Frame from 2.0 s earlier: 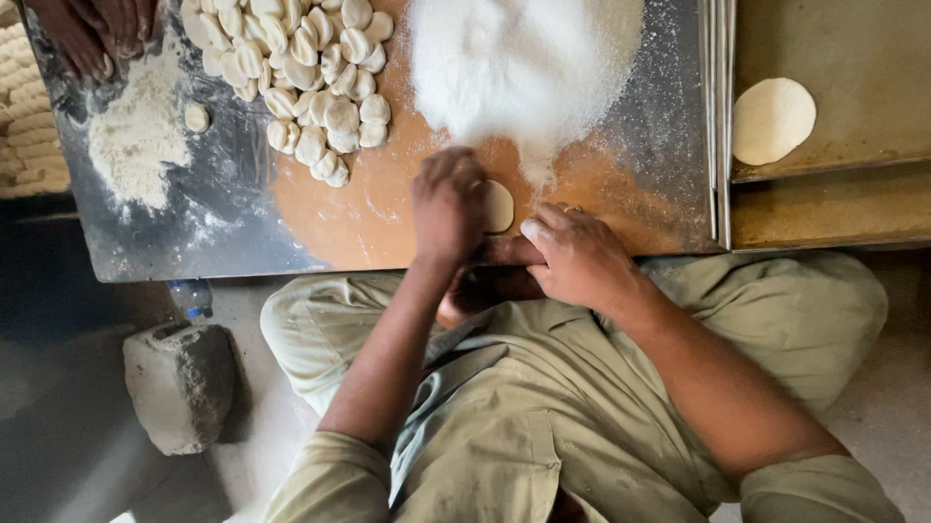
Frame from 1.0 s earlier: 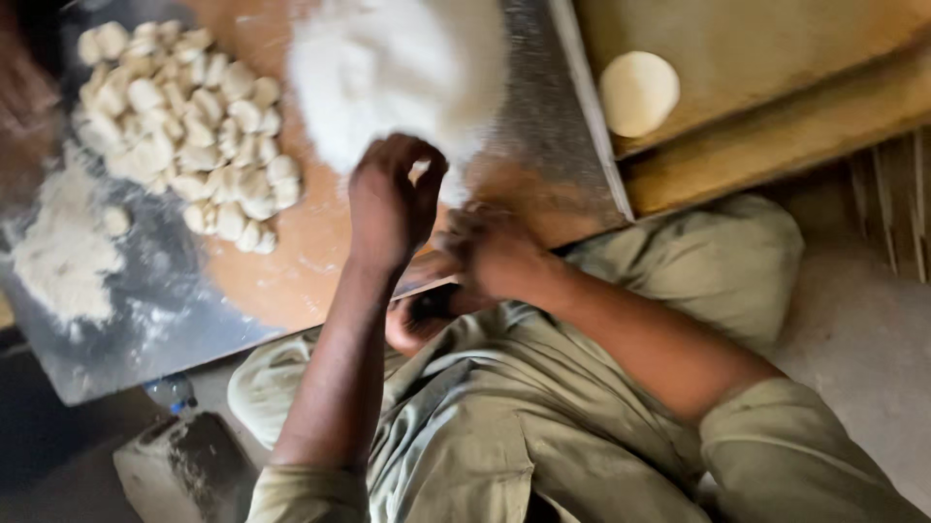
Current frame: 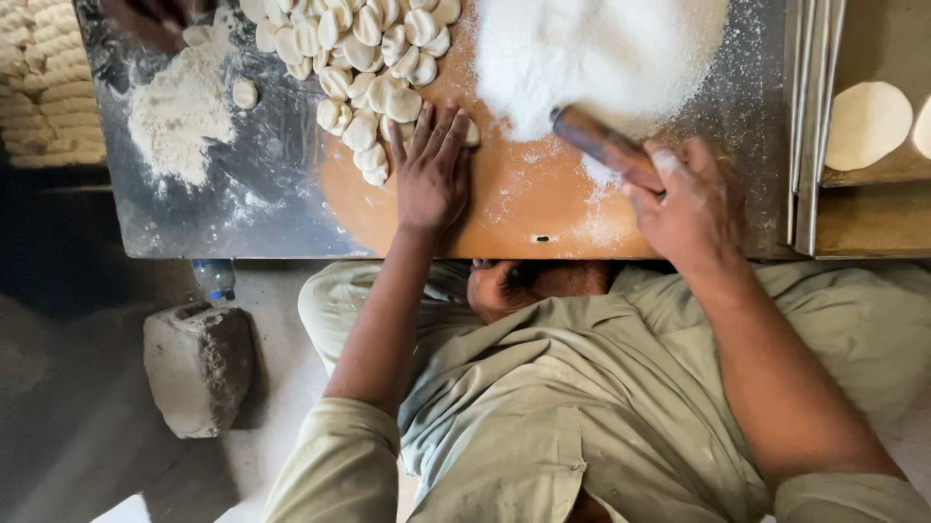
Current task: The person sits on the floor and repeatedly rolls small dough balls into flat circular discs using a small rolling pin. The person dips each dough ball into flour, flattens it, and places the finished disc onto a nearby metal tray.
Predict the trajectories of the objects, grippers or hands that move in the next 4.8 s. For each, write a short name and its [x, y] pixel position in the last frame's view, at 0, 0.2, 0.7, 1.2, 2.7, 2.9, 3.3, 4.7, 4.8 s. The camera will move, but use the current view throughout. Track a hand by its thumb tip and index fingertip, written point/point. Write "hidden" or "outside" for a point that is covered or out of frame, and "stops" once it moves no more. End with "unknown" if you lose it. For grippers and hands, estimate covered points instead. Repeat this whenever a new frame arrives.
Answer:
small wooden rolling pin: [618, 151] [570, 213] [553, 264] [567, 248] [584, 220] [561, 233] [525, 244] [564, 274] [561, 270]
dough piece: [464, 132] [464, 133] [506, 168] [547, 201] [569, 181] [558, 187] outside hidden hidden
left hand: [461, 153]/[458, 115] [468, 142]/[463, 121] [554, 203]/[559, 149] [551, 222]/[540, 165] [545, 173]/[548, 152] [565, 159]/[558, 151] outside [586, 211]/[589, 154] [579, 209]/[590, 159]
right hand: [627, 196]/[651, 146] [596, 240]/[601, 196] [590, 264]/[574, 234] [587, 261]/[590, 230] [602, 240]/[611, 201] [589, 249]/[596, 217] [580, 262]/[583, 222] [615, 267]/[586, 239] [610, 273]/[589, 242]

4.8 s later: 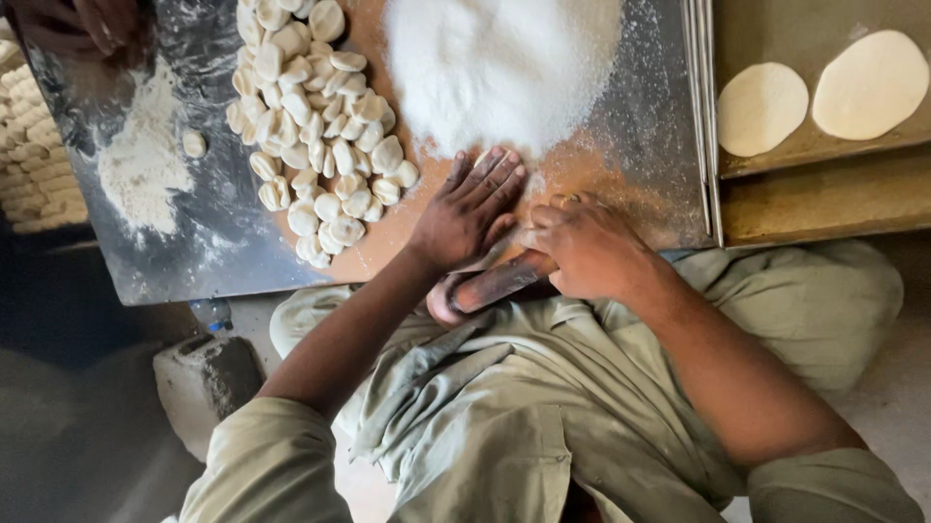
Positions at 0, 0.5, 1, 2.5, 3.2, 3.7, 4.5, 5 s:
small wooden rolling pin: [509, 279] [517, 246] [521, 237] hidden [535, 174] [510, 272] [519, 213] [523, 247]
dough piece: hidden [508, 227] [503, 199] [764, 23] [777, 29] stops
dough piece: hidden hidden hidden hidden [391, 160] [434, 186] [500, 225] [508, 208]
left hand: [515, 218]/[520, 166] [494, 183]/[456, 131] [487, 194]/[490, 173] [734, 65]/[745, 37] [412, 186]/[409, 171] [491, 213]/[472, 165] [487, 135]/[449, 83] [494, 205]/[494, 182]
right hand: [557, 276]/[533, 247] [529, 260]/[541, 224] [543, 256]/[544, 218] [514, 292]/[518, 244] [562, 211]/[563, 165] [546, 276]/[529, 253] [531, 225]/[548, 197] [540, 260]/[538, 228]

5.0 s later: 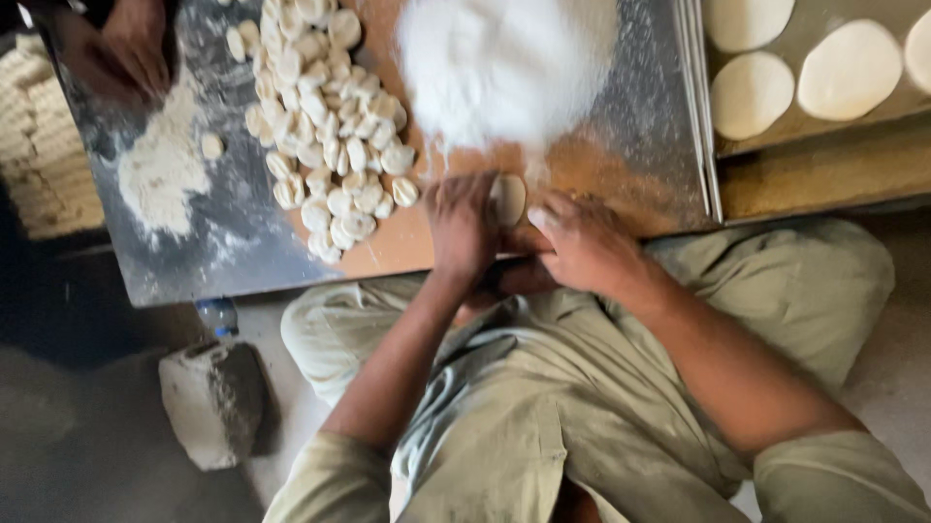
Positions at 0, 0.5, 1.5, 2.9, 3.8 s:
small wooden rolling pin: [521, 240] [502, 221] hidden [512, 274] [517, 189]
dough piece: [505, 200] [488, 197] outside [873, 3] [873, 3]
left hand: [491, 199]/[491, 177] [460, 173]/[450, 175] [763, 27]/[785, 1] [513, 221]/[505, 171] [472, 77]/[444, 36]
right hand: [537, 251]/[535, 220] [524, 241]/[533, 210] [538, 266]/[524, 225] [556, 259]/[525, 238] [530, 184]/[556, 154]

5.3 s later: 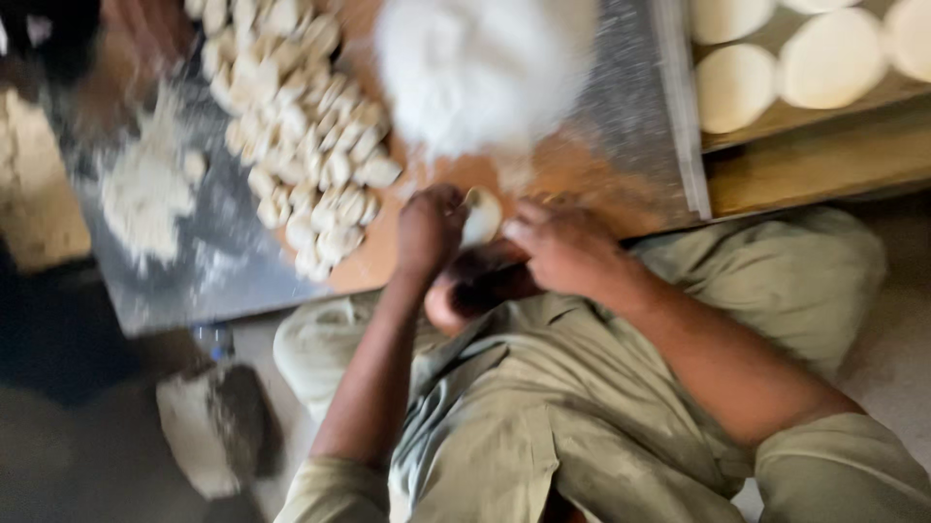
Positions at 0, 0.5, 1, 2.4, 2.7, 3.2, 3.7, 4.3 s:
small wooden rolling pin: [492, 259] [500, 242] [508, 227] [493, 259] [497, 190] [501, 259] [491, 276] [526, 179]
dough piece: [479, 216] hidden hidden outside hidden hidden hidden hidden
dough piece: hidden hidden [378, 181] [486, 235] [486, 212] [485, 214] hidden hidden
left hand: [468, 202]/[466, 195] [902, 74]/[869, 38] [389, 188]/[384, 155] [474, 224]/[444, 175] [450, 80]/[410, 34] [471, 212]/[465, 189] [657, 0]/outside [367, 211]/[340, 191]
right hand: [525, 257]/[513, 234] [512, 268]/[503, 232] [560, 239]/[547, 212] [515, 273]/[517, 237] [513, 179]/[539, 154] [536, 270]/[520, 240] [522, 273]/[500, 254] [556, 207]/[556, 167]

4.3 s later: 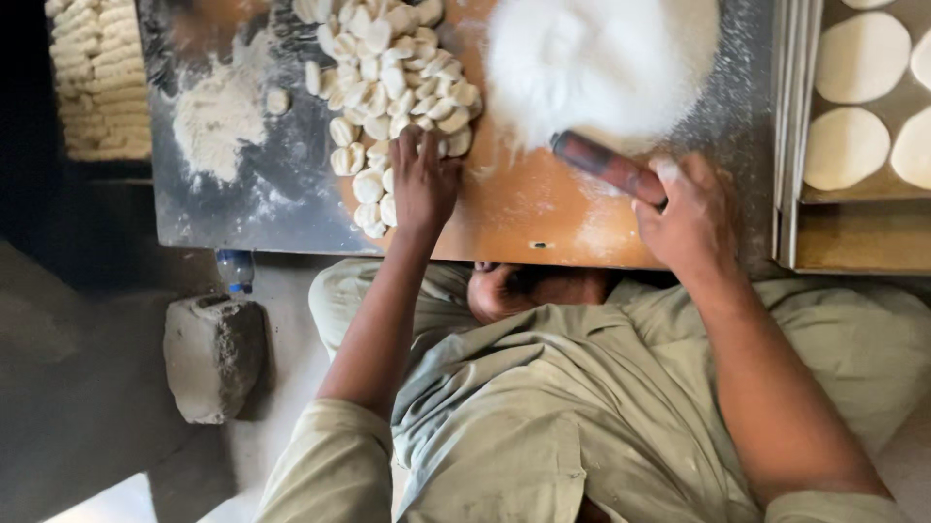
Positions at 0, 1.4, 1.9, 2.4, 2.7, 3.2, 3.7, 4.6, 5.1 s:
small wooden rolling pin: [617, 170] [577, 262] [576, 228] [552, 219] [573, 188] [556, 252] [561, 230] [570, 192] [542, 271]
dough piece: hidden [560, 217] [569, 197] [544, 195] [551, 196] [574, 178] hidden hidden hidden
dough piece: hidden hidden hidden hidden hidden hidden hidden [401, 147] [462, 177]
left hand: [452, 164]/[436, 137] [560, 250]/[560, 204] [546, 181]/[541, 148] [521, 162]/[514, 160] [546, 101]/[541, 90] [581, 156]/[578, 151] unknown
right hand: [637, 204]/[650, 165] [593, 275]/[591, 242] [592, 243]/[603, 199] [572, 239]/[584, 204] [580, 211]/[603, 186] [586, 259]/[583, 230] [574, 256]/[565, 231] [602, 233]/[607, 186] [582, 267]/[565, 241]

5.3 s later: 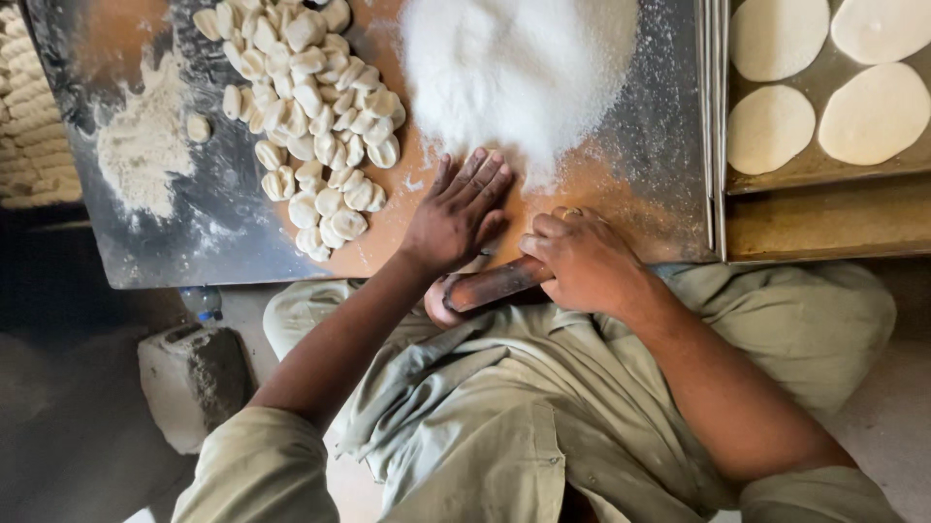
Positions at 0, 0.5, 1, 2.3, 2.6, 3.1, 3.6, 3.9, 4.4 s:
small wooden rolling pin: [505, 282] [515, 237] [530, 244] [501, 263] [474, 272] [529, 175] [504, 264] [501, 273] [509, 247]
dough piece: [438, 202] [507, 225] hidden [523, 170] [786, 194] stops
dough piece: hidden hidden hidden hidden hidden [371, 132] [435, 149] [476, 159] [494, 214]
left hand: [501, 211]/[503, 163] [485, 168]/[453, 123] [500, 231]/[501, 215] [537, 178]/[536, 173] [755, 263]/[765, 217] [383, 133]/[371, 118] [447, 189]/[463, 168] [500, 214]/[488, 153] [486, 207]/[464, 157]
right hand: [548, 281]/[526, 251] [524, 250]/[542, 214] [537, 265]/[543, 230] [530, 271]/[523, 238] [538, 282]/[538, 251] [565, 203]/[573, 164] [549, 267]/[531, 235] [552, 266]/[525, 235] [524, 265]/[535, 232]

